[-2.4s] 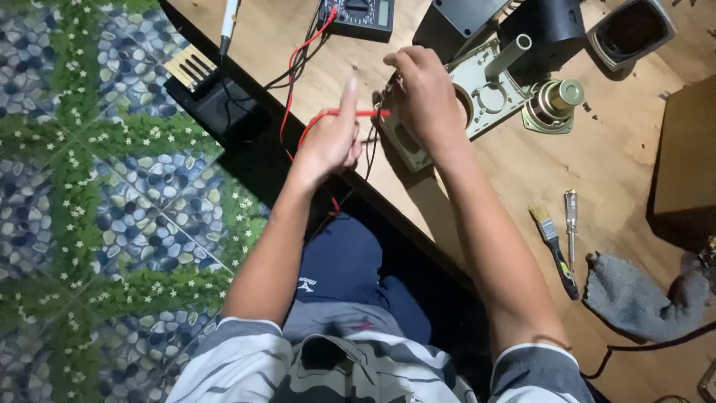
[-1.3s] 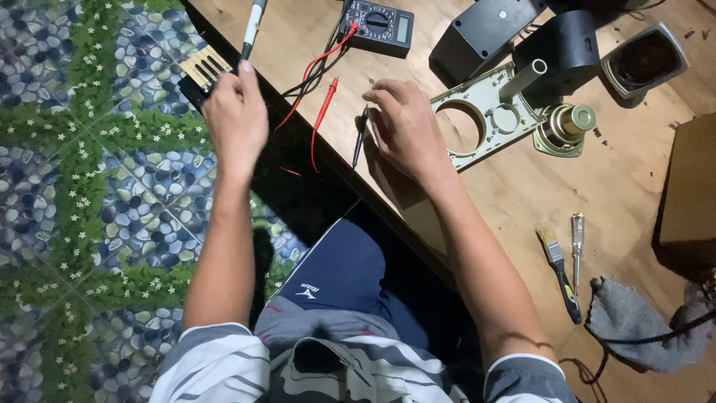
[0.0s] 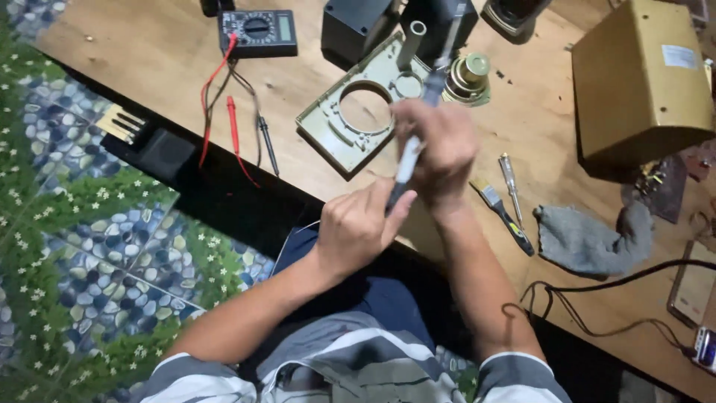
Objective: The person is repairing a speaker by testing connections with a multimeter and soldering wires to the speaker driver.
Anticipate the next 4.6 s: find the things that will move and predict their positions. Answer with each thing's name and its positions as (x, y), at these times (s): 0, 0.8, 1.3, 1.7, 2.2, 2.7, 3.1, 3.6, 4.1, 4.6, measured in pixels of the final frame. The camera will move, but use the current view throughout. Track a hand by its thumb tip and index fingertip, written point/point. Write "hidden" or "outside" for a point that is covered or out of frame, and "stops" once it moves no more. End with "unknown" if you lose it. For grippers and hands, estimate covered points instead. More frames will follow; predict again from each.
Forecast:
white soldering iron: (416, 140) (559, 133) (545, 133) (537, 134) (538, 129) (534, 130) (535, 128) (542, 126) stops
left hand: (415, 197)/(391, 193) (473, 314)/(455, 313) (447, 361)/(459, 356) (509, 378)/(515, 369) (575, 337)/(569, 325) (534, 322)/(523, 324) (569, 338)/(545, 315) stops
right hand: (404, 115)/(394, 111) (544, 113)/(535, 119) (528, 113)/(521, 122) (522, 113)/(514, 122) (523, 112)/(515, 121) (517, 117)/(516, 125) (520, 114)/(517, 119) stops

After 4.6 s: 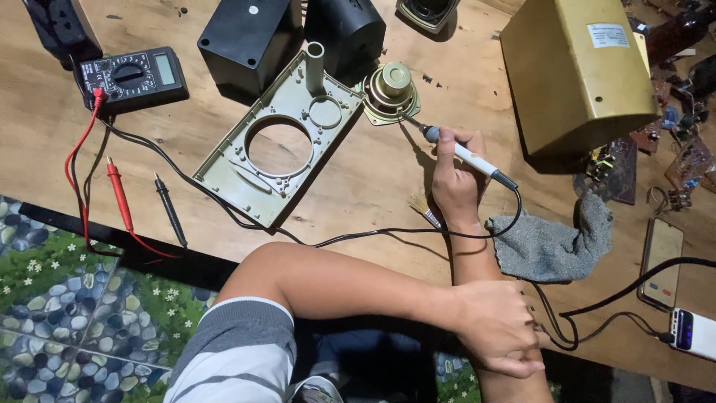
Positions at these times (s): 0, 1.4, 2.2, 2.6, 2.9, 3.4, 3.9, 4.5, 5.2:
left hand: (540, 366)/(513, 337) (539, 364)/(516, 335) (520, 390)/(528, 347) (532, 385)/(532, 344) (534, 382)/(534, 345) (533, 383)/(533, 345) stops

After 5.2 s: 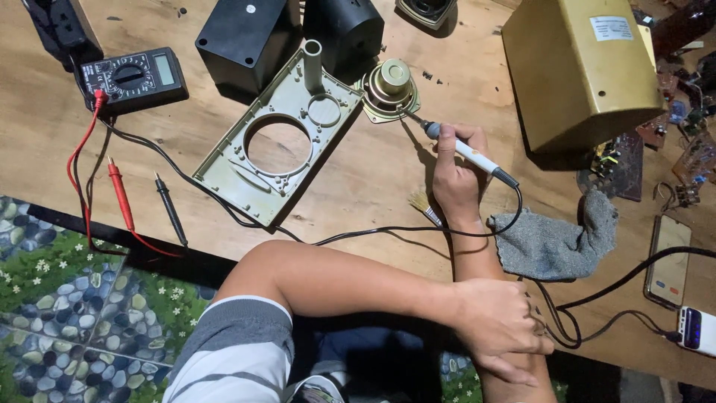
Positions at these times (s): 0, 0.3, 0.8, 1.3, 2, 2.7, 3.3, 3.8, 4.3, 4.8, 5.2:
left hand: (535, 381)/(530, 343) (534, 381)/(534, 343) (535, 382)/(526, 341) (536, 383)/(530, 342) (536, 382)/(540, 343) (538, 383)/(537, 343) (536, 382)/(543, 342) (533, 382)/(537, 344) (526, 375)/(545, 344) (524, 375)/(547, 345) (523, 349)/(546, 344)

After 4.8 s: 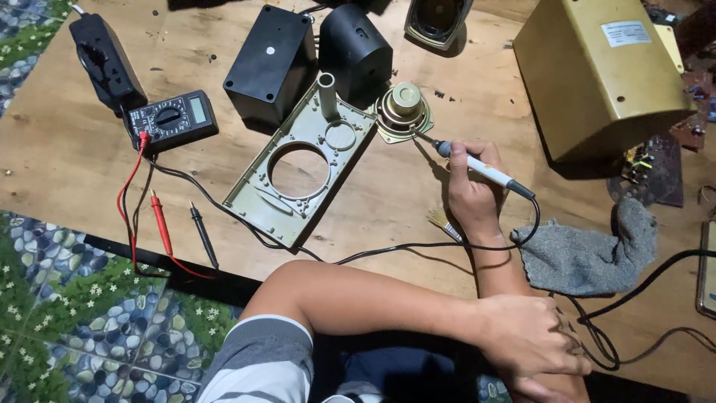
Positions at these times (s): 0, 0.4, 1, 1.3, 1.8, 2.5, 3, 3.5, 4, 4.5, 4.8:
left hand: (560, 398)/(584, 366) (556, 369)/(583, 364) (553, 372)/(586, 366) (573, 402)/(579, 366) (574, 402)/(572, 366) outside/(580, 365) (574, 402)/(561, 360) stops

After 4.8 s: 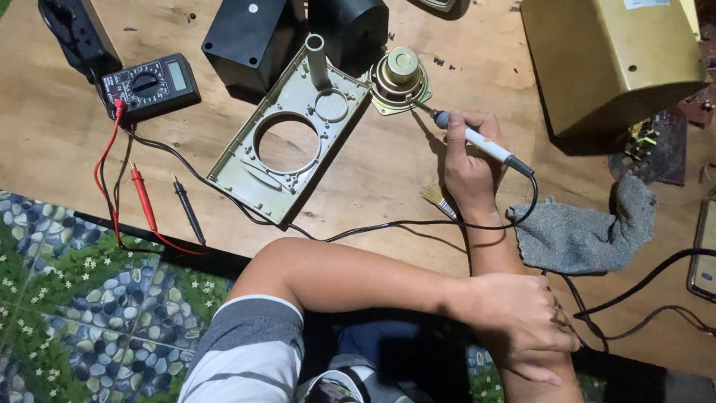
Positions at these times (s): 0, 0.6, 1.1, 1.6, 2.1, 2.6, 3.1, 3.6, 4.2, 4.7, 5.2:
left hand: (560, 381)/(557, 342) (559, 376)/(554, 337) (553, 376)/(559, 339) (555, 379)/(554, 338) (557, 380)/(558, 339) (558, 380)/(554, 339) (558, 380)/(557, 340) (557, 380)/(556, 340) (568, 351)/(553, 332) (441, 18)/(444, 3) (433, 65)/(431, 41)
right hand: (455, 115)/(454, 120) (454, 114)/(452, 120) (453, 116)/(450, 121) (447, 118)/(453, 119) (442, 117)/(450, 118) (439, 123)/(445, 113) (444, 119)/(445, 115) (437, 124)/(441, 119) (445, 118)/(446, 116) (450, 118)/(449, 115) (449, 111)/(451, 111)

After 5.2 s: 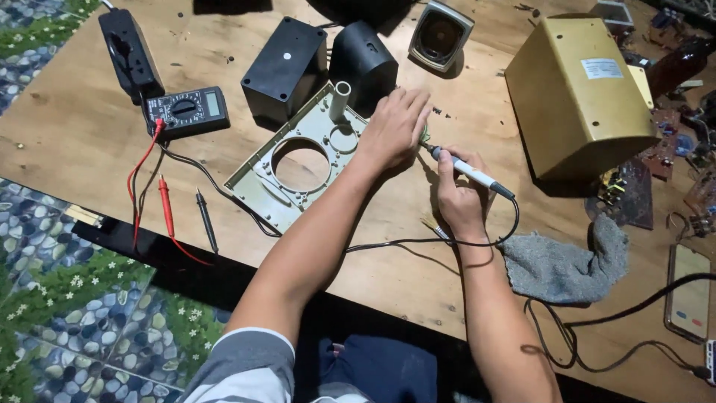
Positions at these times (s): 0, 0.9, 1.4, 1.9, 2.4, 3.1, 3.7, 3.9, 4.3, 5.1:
left hand: (430, 112)/(429, 94) (418, 102)/(419, 94) (427, 113)/(420, 97) (419, 100)/(420, 92) (426, 108)/(417, 95) stops

